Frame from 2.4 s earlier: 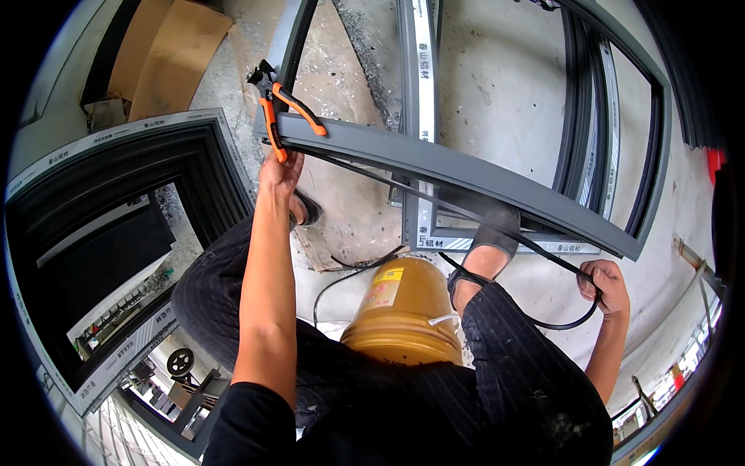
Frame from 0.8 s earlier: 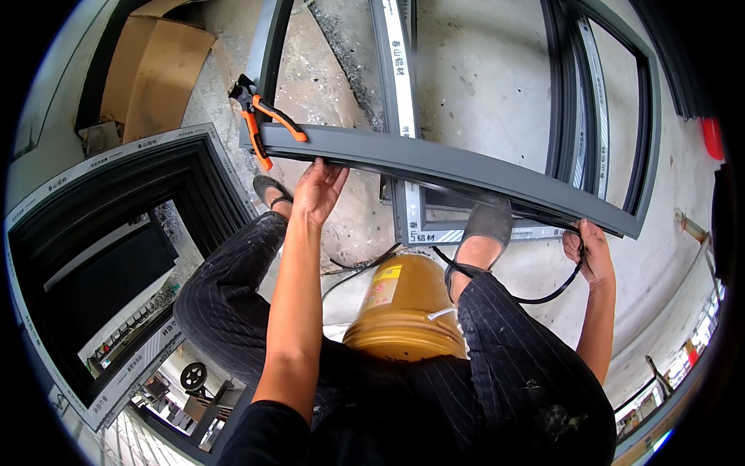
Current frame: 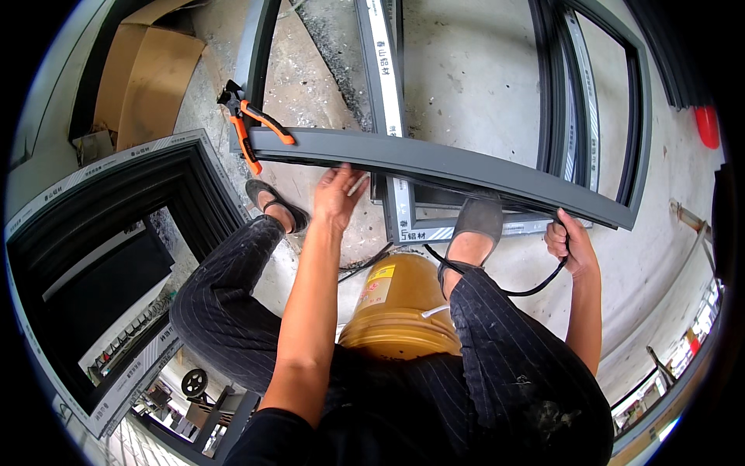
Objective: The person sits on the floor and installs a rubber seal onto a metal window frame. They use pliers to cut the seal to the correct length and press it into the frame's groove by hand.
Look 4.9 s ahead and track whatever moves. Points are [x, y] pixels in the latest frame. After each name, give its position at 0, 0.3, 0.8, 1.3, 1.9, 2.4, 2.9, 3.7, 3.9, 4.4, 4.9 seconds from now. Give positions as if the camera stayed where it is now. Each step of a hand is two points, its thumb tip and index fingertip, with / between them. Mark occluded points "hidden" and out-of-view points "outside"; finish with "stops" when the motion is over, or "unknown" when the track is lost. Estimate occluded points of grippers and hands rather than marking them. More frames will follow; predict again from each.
gray metal window frame: [440, 161] [440, 161] [437, 160] [436, 160] [432, 160] [426, 139] [432, 142] [442, 147] stops
black rubber seal strip: [518, 204] [517, 202] [516, 202] [513, 203] [509, 203] [501, 194] [505, 193] [503, 193] [501, 194] [496, 192] [508, 199]
left hand: [344, 162]/[350, 164] [362, 164]/[365, 167] [346, 164]/[345, 171] [288, 158]/[295, 159] [281, 158]/[291, 159] [286, 130]/[295, 133] [364, 140]/[365, 148] [399, 151]/[375, 154] [408, 154]/[381, 156] [425, 165]/[372, 158] [369, 146]/[359, 153]
right hand: [563, 207]/[570, 235] [562, 203]/[566, 229] [563, 202]/[565, 228] [562, 204]/[563, 229] [562, 204]/[564, 229] [548, 203]/[543, 225] [542, 200]/[545, 210] [530, 203]/[540, 211] [527, 206]/[538, 214] [522, 201]/[531, 209] [531, 219]/[538, 219]

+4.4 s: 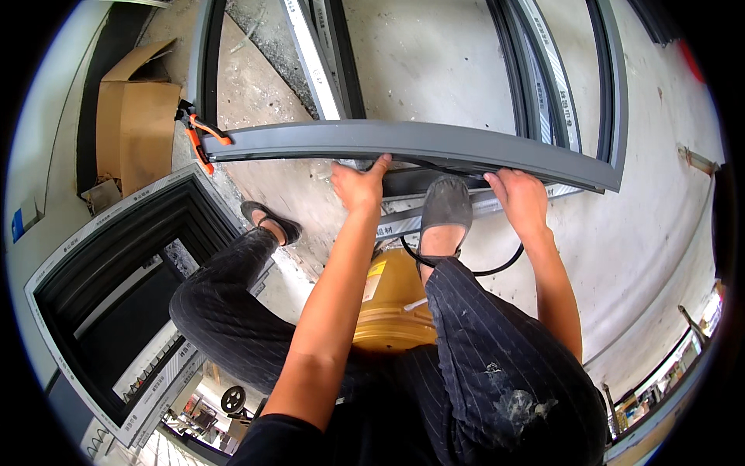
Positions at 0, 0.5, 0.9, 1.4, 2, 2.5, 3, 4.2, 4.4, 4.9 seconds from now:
gray metal window frame: [398, 139] [400, 140] [394, 140] [375, 116] [359, 92] [361, 92] [364, 99] stops
black rubber seal strip: [463, 174] [477, 179] [475, 168] [462, 148] [455, 162] [465, 158] [444, 187] [470, 169] stops
left hand: [388, 160]/[339, 163] [332, 153]/[325, 162] [320, 156]/[321, 163] [289, 122]/[288, 129] [319, 99]/[314, 104] [326, 100]/[319, 108] [328, 102]/[316, 107] [348, 117]/[369, 124] [339, 111]/[363, 110] [334, 109]/[361, 109]
right hand: [491, 179]/[504, 185] [506, 196]/[514, 194] [537, 161]/[545, 142] [498, 142]/[504, 131] [501, 198]/[504, 186] [517, 179]/[519, 183] [506, 217]/[498, 247] [521, 181]/[514, 203] stops

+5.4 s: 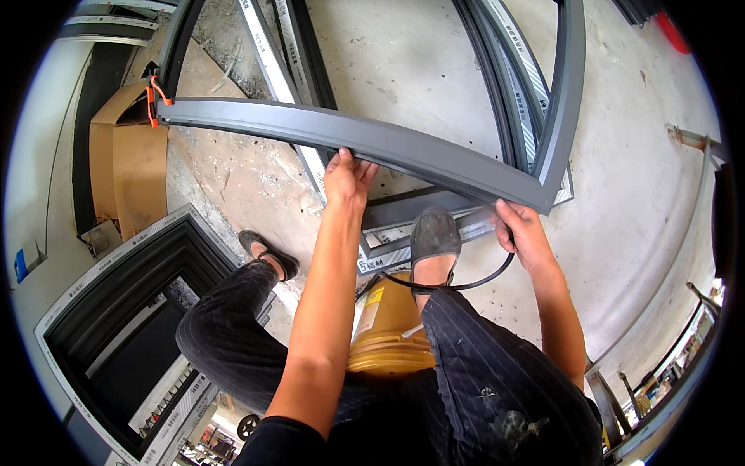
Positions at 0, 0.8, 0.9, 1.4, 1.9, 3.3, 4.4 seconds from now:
gray metal window frame: [347, 133] [352, 134] [352, 134] [353, 133] [342, 134] [310, 124] [319, 147]
orange-handled cutting pliers: [155, 92] [155, 92] [155, 92] [155, 92] [155, 92] [194, 245] [426, 440]
left hand: [343, 148]/[359, 145] [413, 168]/[414, 176] [421, 170]/[423, 178] [352, 150]/[364, 153] [304, 158]/[329, 162] [194, 272]/[207, 265] [391, 397]/[407, 374]
right hand: [502, 200]/[498, 223] [499, 200]/[494, 220] [499, 200]/[493, 218] [498, 206]/[493, 223] [490, 225]/[495, 220] [501, 191]/[512, 154] [408, 452]/[398, 422]

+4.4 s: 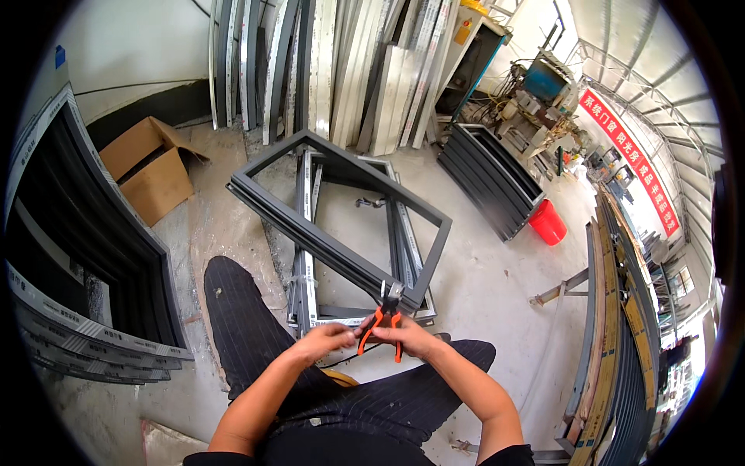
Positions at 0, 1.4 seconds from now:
orange-handled cutting pliers: [385, 317] [359, 314]
left hand: [352, 331]/[357, 334] [351, 303]/[350, 301]
right hand: [376, 329]/[365, 324] [348, 333]/[350, 330]

